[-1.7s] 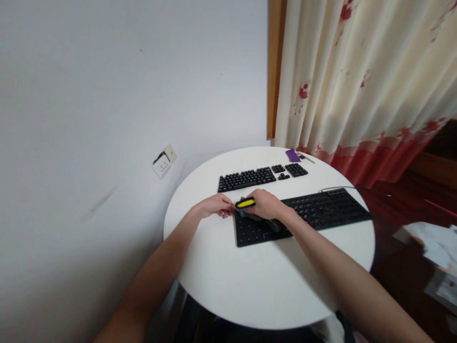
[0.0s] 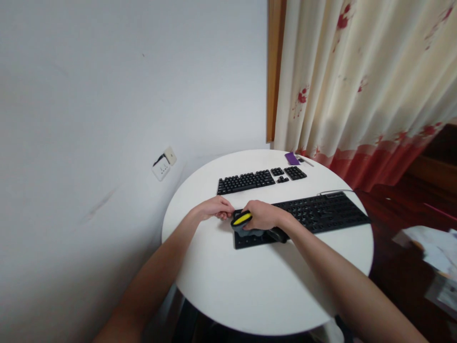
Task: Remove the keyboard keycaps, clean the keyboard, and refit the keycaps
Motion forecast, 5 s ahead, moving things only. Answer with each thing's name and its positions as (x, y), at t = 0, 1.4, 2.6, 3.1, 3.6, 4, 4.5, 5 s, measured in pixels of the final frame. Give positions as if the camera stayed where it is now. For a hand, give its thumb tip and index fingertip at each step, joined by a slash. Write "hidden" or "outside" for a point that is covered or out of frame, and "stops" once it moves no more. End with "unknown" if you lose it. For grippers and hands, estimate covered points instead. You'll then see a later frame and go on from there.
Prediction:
black and yellow brush with gray cloth: (246, 223) (247, 241) (252, 219) (254, 201) (249, 212) (249, 222) (252, 221) (253, 227)
right hand: (248, 238)/(243, 231) (248, 244)/(242, 239) (251, 223)/(250, 219) (254, 204)/(255, 201) (250, 217)/(249, 212) (248, 229)/(245, 223) (252, 229)/(249, 223) (253, 234)/(250, 228)

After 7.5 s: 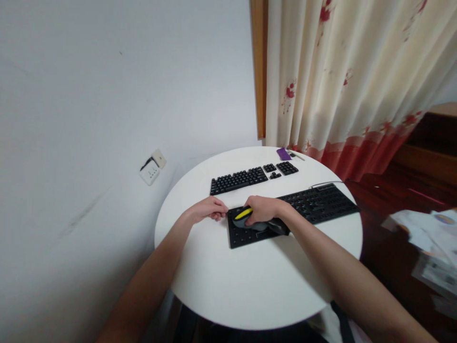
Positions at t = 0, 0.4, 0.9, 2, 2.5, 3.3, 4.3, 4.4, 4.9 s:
black and yellow brush with gray cloth: (247, 218) (245, 216) (245, 215) (246, 229) (242, 217) (247, 219) (254, 217) (249, 205) (251, 208)
right hand: (249, 225)/(246, 219) (246, 221)/(245, 214) (245, 221)/(245, 214) (245, 237)/(240, 230) (243, 226)/(240, 220) (250, 230)/(244, 225) (252, 222)/(250, 217) (249, 211)/(248, 207) (252, 214)/(251, 208)

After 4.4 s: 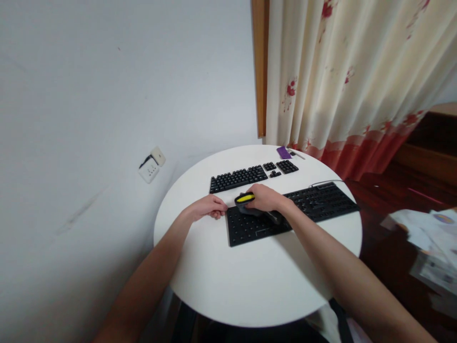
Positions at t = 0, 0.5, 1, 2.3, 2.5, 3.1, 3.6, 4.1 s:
black and yellow brush with gray cloth: (248, 203) (251, 207) (251, 216) (250, 221) (250, 200) (252, 214) (249, 220) (245, 198)
right hand: (248, 210)/(247, 205) (251, 212)/(251, 206) (249, 221)/(248, 216) (248, 224)/(247, 217) (249, 206)/(250, 201) (251, 219)/(251, 213) (247, 223)/(246, 217) (241, 202)/(243, 199)

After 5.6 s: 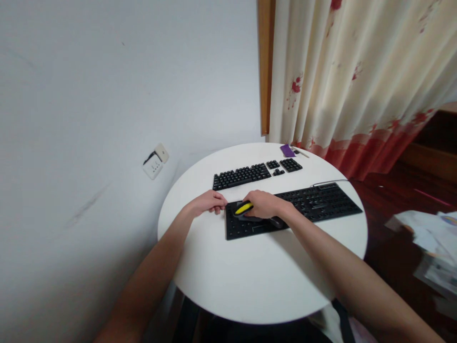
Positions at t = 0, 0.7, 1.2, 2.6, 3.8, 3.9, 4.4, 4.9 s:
black and yellow brush with gray cloth: (246, 212) (247, 225) (244, 214) (244, 222) (249, 202) (246, 210) stops
right hand: (247, 218)/(243, 214) (249, 231)/(242, 227) (243, 220)/(241, 216) (244, 227)/(242, 222) (248, 203)/(249, 198) (247, 213)/(247, 207) stops

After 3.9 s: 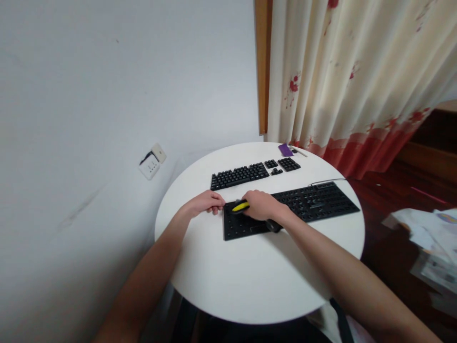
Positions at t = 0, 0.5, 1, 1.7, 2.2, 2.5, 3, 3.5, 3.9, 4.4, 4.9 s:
black and yellow brush with gray cloth: (244, 210) (244, 212) (245, 213) (252, 214) (259, 219) (246, 223) (248, 220) (238, 226) (239, 202) (237, 206) (237, 207)
black keyboard base: (293, 208) (293, 208) (293, 207) (293, 207) (293, 207) (292, 207) (293, 208) (285, 213) stops
right hand: (245, 213)/(245, 207) (246, 215)/(245, 208) (245, 216)/(245, 208) (254, 218)/(251, 213) (260, 227)/(256, 220) (250, 226)/(246, 221) (250, 224)/(245, 218) (239, 227)/(234, 221) (244, 198)/(242, 195) (243, 205)/(238, 202) (243, 204)/(238, 202)

